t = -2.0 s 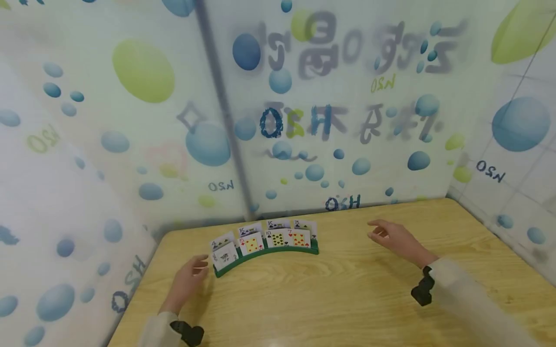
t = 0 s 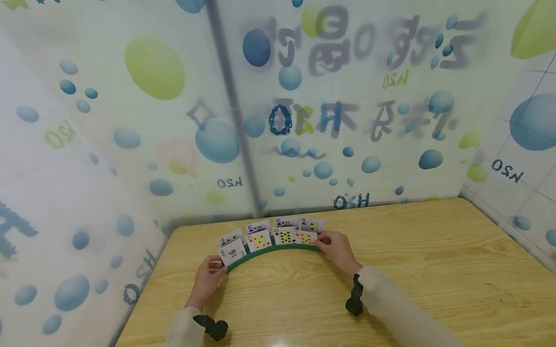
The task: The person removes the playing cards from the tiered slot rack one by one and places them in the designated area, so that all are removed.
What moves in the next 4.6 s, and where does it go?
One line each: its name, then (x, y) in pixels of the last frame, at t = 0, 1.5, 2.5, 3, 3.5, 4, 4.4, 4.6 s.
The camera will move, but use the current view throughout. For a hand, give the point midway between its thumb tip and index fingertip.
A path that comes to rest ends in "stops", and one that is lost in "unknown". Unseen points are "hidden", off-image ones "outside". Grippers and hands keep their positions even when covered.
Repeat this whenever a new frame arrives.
seven of hearts playing card: (307, 238) (360, 227) (361, 230) (362, 234) (362, 233) (366, 237) stops
right hand: (310, 243) (366, 230) (366, 231) (367, 232) (367, 230) (359, 225) (340, 227) (331, 230)

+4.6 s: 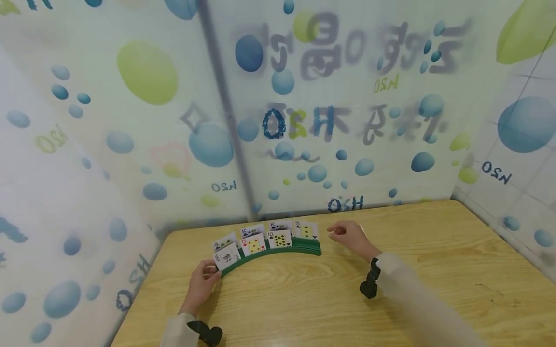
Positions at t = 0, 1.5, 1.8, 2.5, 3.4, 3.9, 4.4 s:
two of spades playing card: (306, 230) (306, 229) (306, 228) (312, 226) (343, 219) (363, 217) (374, 224)
right hand: (325, 233) (311, 238) (312, 237) (318, 234) (349, 228) (369, 226) (382, 231)

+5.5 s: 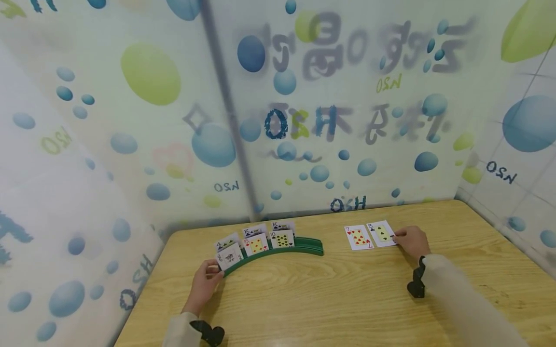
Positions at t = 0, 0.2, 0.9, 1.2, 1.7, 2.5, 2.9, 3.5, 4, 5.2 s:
right hand: (391, 237) (391, 237) (391, 237) (388, 234) (365, 226) (320, 231) (302, 234) (291, 238) stops

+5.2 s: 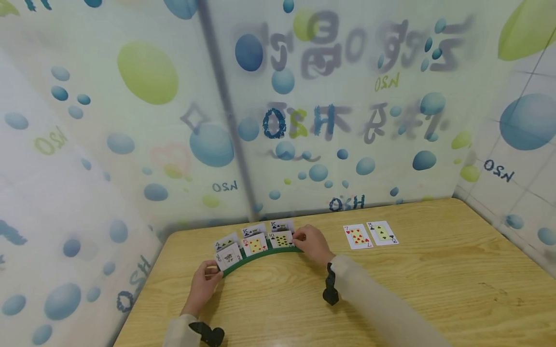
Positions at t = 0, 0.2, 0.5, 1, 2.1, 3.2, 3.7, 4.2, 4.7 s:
ten of spades playing card: (282, 239) (283, 239) (284, 239) (287, 237) (340, 220) (391, 220) (407, 224) (408, 230) (408, 230)
right hand: (288, 240) (288, 240) (290, 239) (293, 237) (346, 223) (398, 220) (412, 222) (416, 228) (417, 230)

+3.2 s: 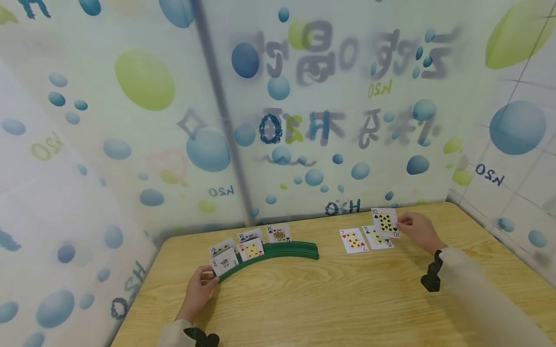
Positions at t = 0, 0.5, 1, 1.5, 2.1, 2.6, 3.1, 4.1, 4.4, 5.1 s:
ten of spades playing card: (386, 223) (401, 227) (403, 233) stops
right hand: (393, 224) (407, 225) (411, 232) (411, 233) (411, 233) (400, 226) (362, 224) (294, 237) (286, 238) (285, 240)

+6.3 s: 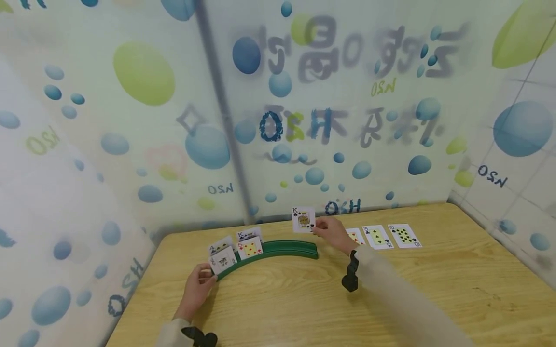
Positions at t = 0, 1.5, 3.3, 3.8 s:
king of spades playing card: (303, 220) (373, 217) (435, 233) (431, 235)
right hand: (308, 229) (379, 227) (449, 239) (445, 240)

